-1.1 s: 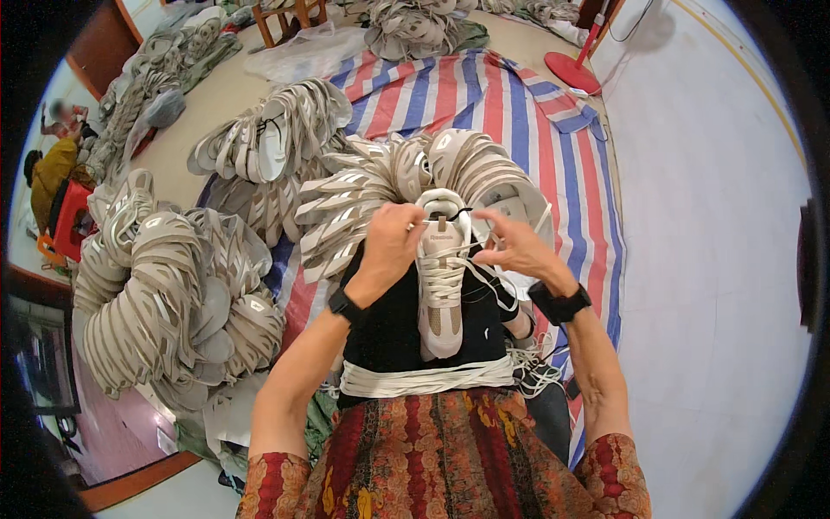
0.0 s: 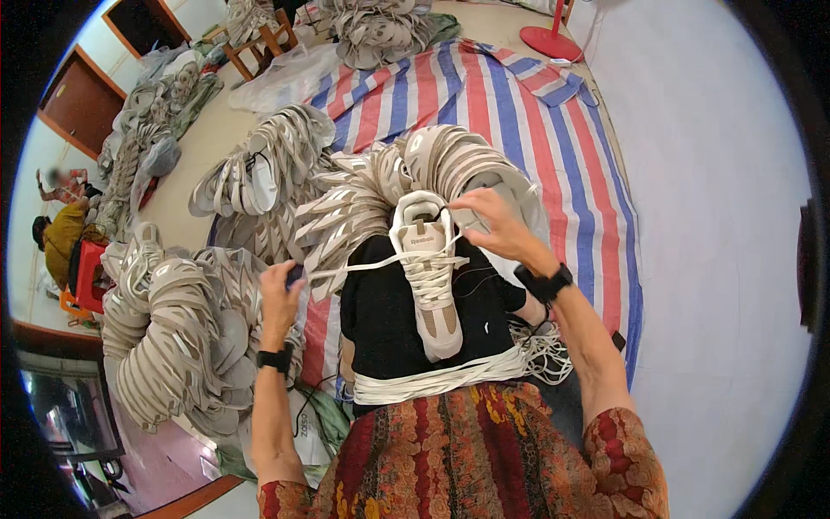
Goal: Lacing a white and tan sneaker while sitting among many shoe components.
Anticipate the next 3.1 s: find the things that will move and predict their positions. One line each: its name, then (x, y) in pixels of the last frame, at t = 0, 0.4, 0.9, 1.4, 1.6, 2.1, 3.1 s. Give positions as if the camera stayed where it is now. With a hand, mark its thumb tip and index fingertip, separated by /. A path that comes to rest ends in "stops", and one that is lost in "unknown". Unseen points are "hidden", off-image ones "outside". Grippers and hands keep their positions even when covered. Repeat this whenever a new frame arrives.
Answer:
left hand: (294, 276)/(287, 265) (388, 253)/(380, 240) (254, 260)/(247, 252) (390, 260)/(387, 248) (300, 307)/(303, 306) (252, 352)/(250, 344) (433, 233)/(435, 235)
right hand: (464, 236)/(453, 219) (469, 261)/(469, 249) (465, 264)/(458, 253) (466, 268)/(467, 263) (573, 213)/(575, 215) (684, 253)/(687, 245) (451, 247)/(451, 246)

